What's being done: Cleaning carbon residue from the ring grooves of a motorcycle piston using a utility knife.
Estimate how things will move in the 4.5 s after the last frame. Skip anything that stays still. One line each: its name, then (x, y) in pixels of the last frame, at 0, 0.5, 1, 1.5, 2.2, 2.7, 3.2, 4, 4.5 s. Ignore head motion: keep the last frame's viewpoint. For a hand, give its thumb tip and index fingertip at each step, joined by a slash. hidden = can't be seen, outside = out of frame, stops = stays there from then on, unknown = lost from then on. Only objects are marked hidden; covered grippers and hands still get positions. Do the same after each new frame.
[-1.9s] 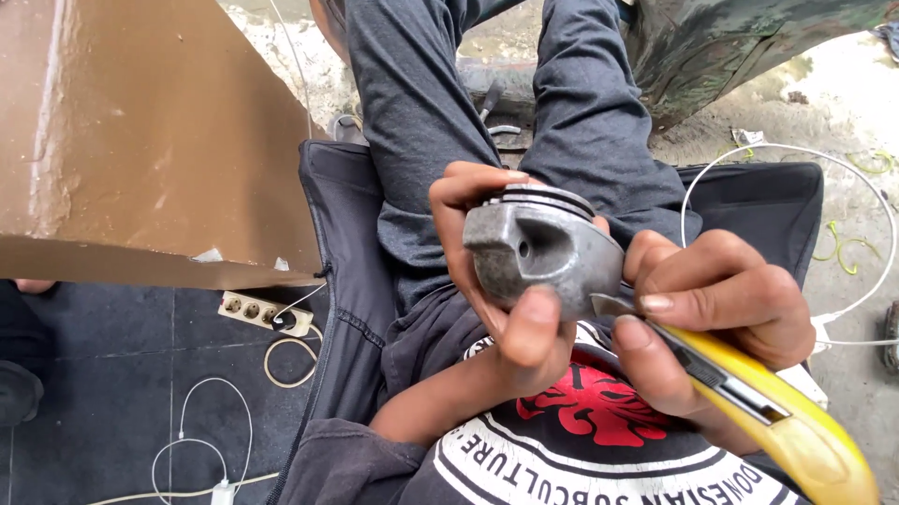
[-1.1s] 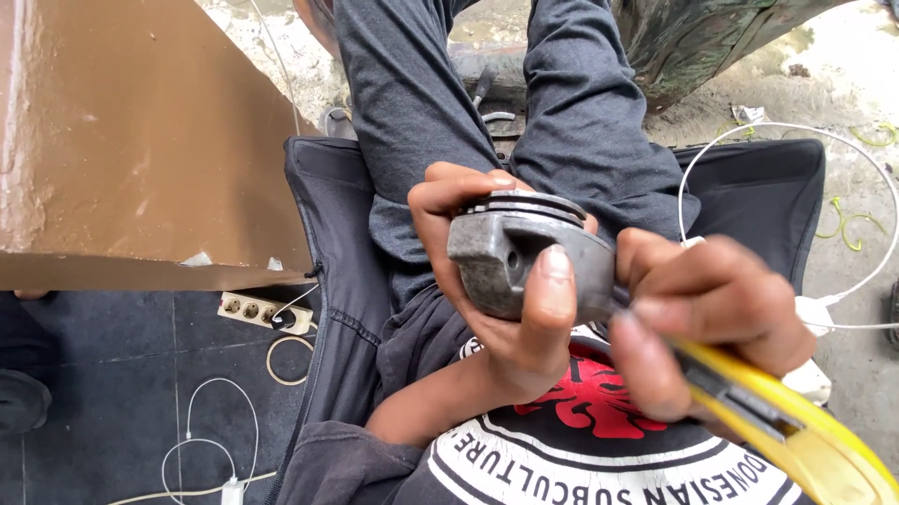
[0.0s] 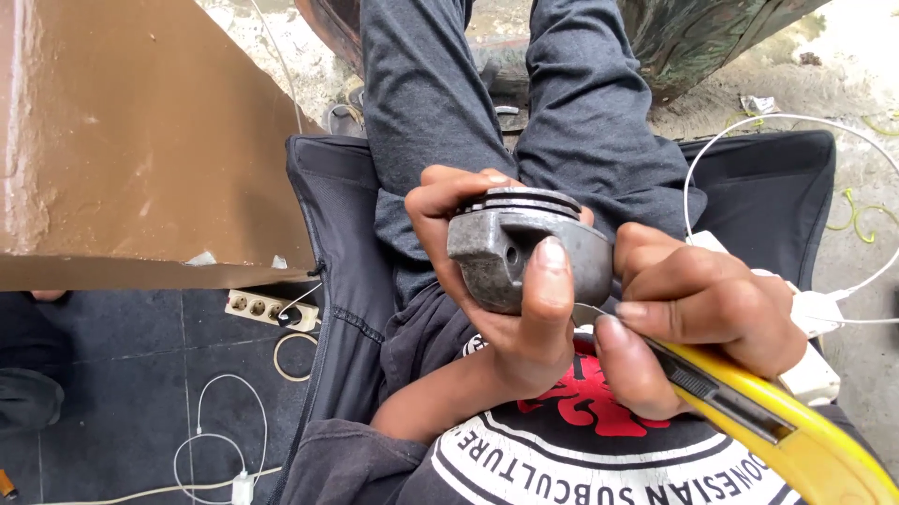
gray metal piston: (528, 251) (530, 247) (528, 245) (530, 243) (533, 243) (533, 248) (532, 243) (534, 224) (519, 216)
yellow utility knife: (747, 408) (751, 406) (757, 401) (756, 398) (761, 397) (757, 402) (755, 397) (758, 352) (725, 346)
left hand: (552, 254)/(489, 195) (555, 250)/(498, 194) (553, 245)/(496, 193) (551, 242)/(502, 193) (552, 241)/(507, 192) (538, 251)/(505, 192) (533, 251)/(506, 189) (470, 238)/(486, 169) (468, 241)/(476, 180)
right hand: (604, 331)/(640, 324) (602, 319)/(634, 317) (602, 312)/(640, 319) (601, 313)/(642, 317) (608, 312)/(644, 315) (607, 316)/(647, 319) (612, 314)/(647, 313) (670, 262)/(702, 280) (638, 250)/(690, 263)

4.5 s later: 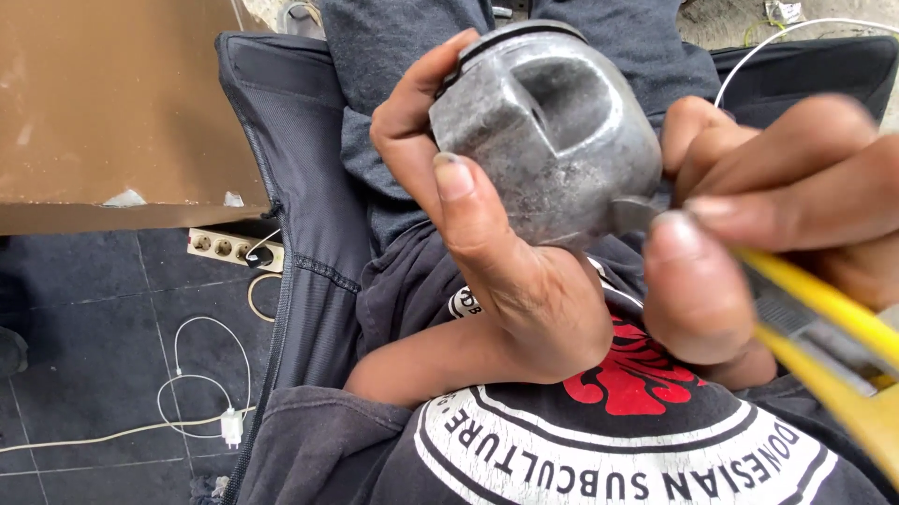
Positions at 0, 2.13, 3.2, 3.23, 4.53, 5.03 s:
gray metal piston: (545, 135) (547, 118) (575, 62) (573, 54) (405, 161) outside
yellow utility knife: (829, 325) hidden outside outside (801, 98) (862, 153)
left hand: (466, 175)/(476, 78) (456, 132)/(456, 44) (438, 35)/(490, 21) (435, 34)/(487, 15) (414, 8)/(431, 88) outside

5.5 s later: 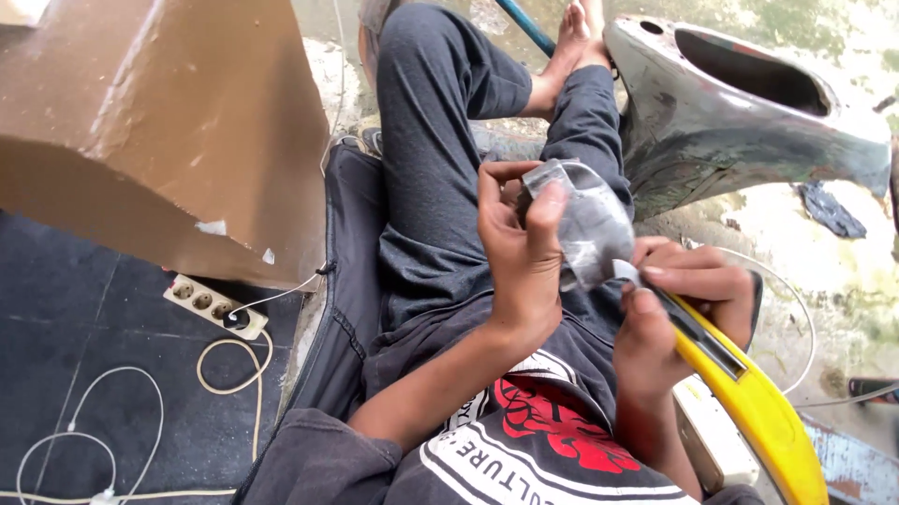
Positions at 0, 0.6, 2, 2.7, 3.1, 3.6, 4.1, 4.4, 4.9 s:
gray metal piston: (580, 222) (539, 227) (559, 232) (559, 237) (544, 238) (540, 239) stops
yellow utility knife: (728, 376) (643, 393) (632, 394) (641, 402) (632, 406) (629, 403) (657, 397) (660, 394) (675, 402)
left hand: (552, 185)/(534, 177) (503, 187)/(499, 182) (571, 261)/(525, 200) (514, 222)/(519, 207) (493, 204)/(499, 195) (492, 209)/(491, 196) (493, 211)/(497, 203) (490, 210)/(495, 197) (485, 208)/(493, 197)
right hand: (647, 285)/(664, 282) (556, 317)/(574, 303) (568, 330)/(588, 322) (576, 328)/(595, 319) (562, 318)/(578, 314) (561, 312)/(578, 310) (574, 307)/(592, 305) stops

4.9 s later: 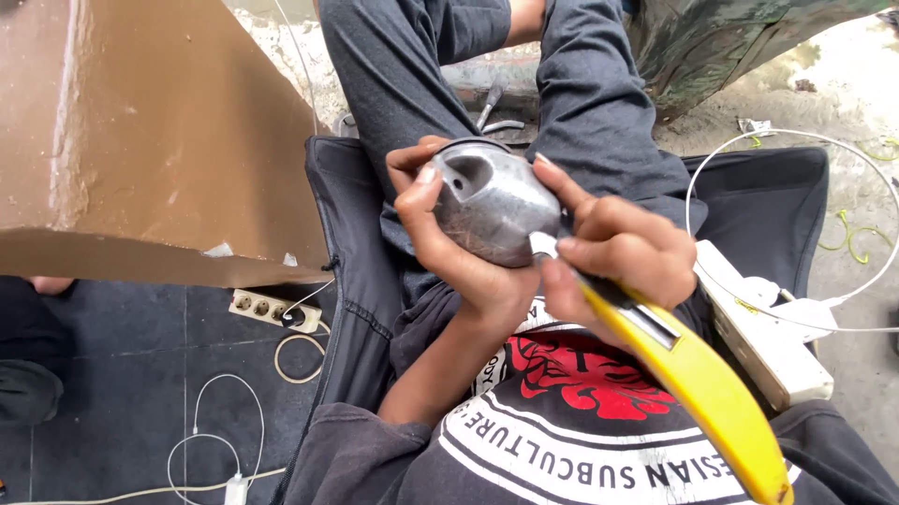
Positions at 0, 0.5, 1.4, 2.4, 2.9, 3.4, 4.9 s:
gray metal piston: (494, 202) (498, 200) (497, 190) (493, 195) (500, 197) (505, 196) (511, 169)
yellow utility knife: (674, 351) (674, 353) (638, 352) (619, 361) (627, 360) (644, 349) (682, 318)
left hand: (425, 179)/(436, 162) (430, 177)/(441, 158) (426, 171)/(437, 162) (425, 172)/(436, 162) (431, 169)/(443, 159) (439, 172)/(445, 157) (479, 133)/(474, 112)
right hand: (550, 259)/(572, 254) (549, 259)/(573, 255) (533, 264)/(554, 256) (525, 266)/(548, 267) (537, 261)/(561, 263) (551, 255)/(579, 254) (562, 248)/(582, 241)

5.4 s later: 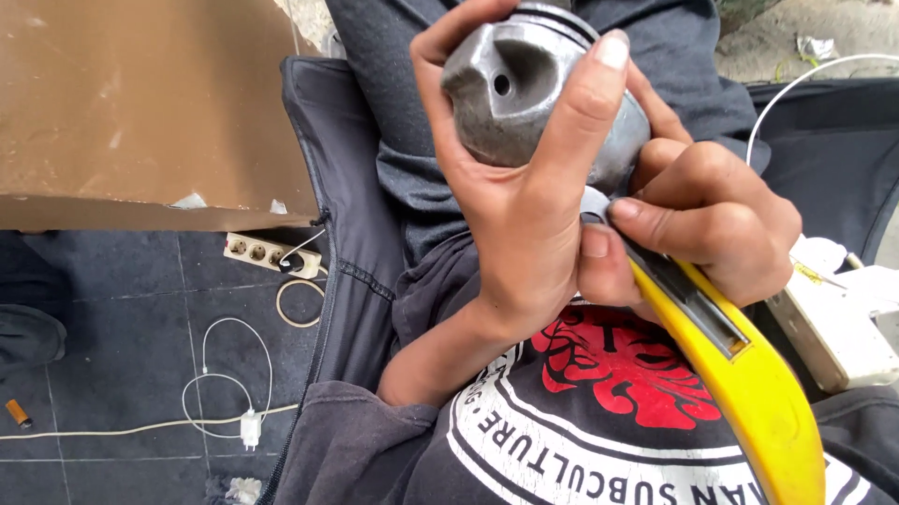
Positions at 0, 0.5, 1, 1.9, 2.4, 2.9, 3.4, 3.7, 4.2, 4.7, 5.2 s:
gray metal piston: (541, 101) (553, 105) (561, 102) (562, 90) (578, 77) (576, 83) (574, 85) (569, 86) (573, 86) (573, 85) (579, 91)
yellow utility knife: (723, 344) (736, 340) (770, 333) (801, 310) (822, 328) (835, 319) (833, 328) (850, 312) (858, 319) (844, 326) (849, 331)
left hand: (603, 54)/(506, 23) (621, 64)/(515, 44) (638, 65)/(523, 10) (640, 56)/outside (660, 47)/outside (663, 54)/outside (661, 52)/outside (662, 52)/outside (663, 51)/outside (663, 53)/outside (666, 63)/outside
right hand: (593, 235)/(626, 222) (614, 228)/(643, 214) (632, 223)/(668, 220) (646, 195)/(680, 194) (653, 190)/(683, 190) (670, 169)/(704, 181) (668, 176)/(700, 188) (677, 161)/(713, 187) (680, 163)/(716, 189) (671, 176)/(703, 192) (678, 170)/(710, 191)

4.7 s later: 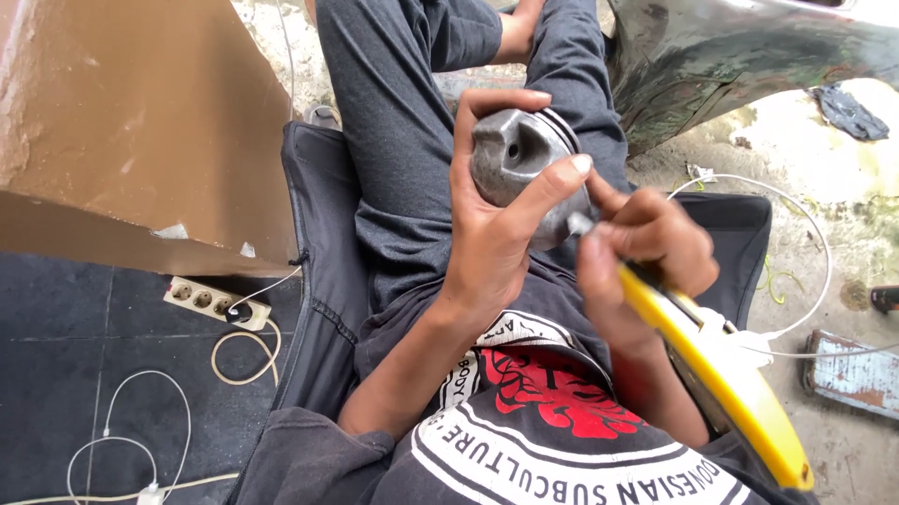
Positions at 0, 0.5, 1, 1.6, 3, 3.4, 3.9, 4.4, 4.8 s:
gray metal piston: (531, 173) (535, 177) (539, 178) (536, 179) (554, 188) (548, 183) (535, 182) (523, 182) (525, 188)
yellow utility knife: (702, 345) (706, 350) (703, 354) (706, 350) (682, 445) (719, 387) (781, 291) (701, 342) (662, 379)
left hand: (584, 161)/(537, 115) (586, 167)/(543, 122) (586, 165)/(543, 121) (586, 166)/(544, 124) (518, 149)/(540, 118) (498, 146)/(534, 112) (552, 162)/(520, 109) (559, 165)/(504, 107) (576, 182)/(514, 119)
right hand: (592, 240)/(614, 254) (597, 237)/(618, 254) (598, 236)/(622, 255) (598, 235)/(625, 255) (662, 357)/(604, 359) (691, 408)/(622, 450) (630, 215)/(658, 232) (556, 271)/(592, 266) (558, 290)/(598, 286)

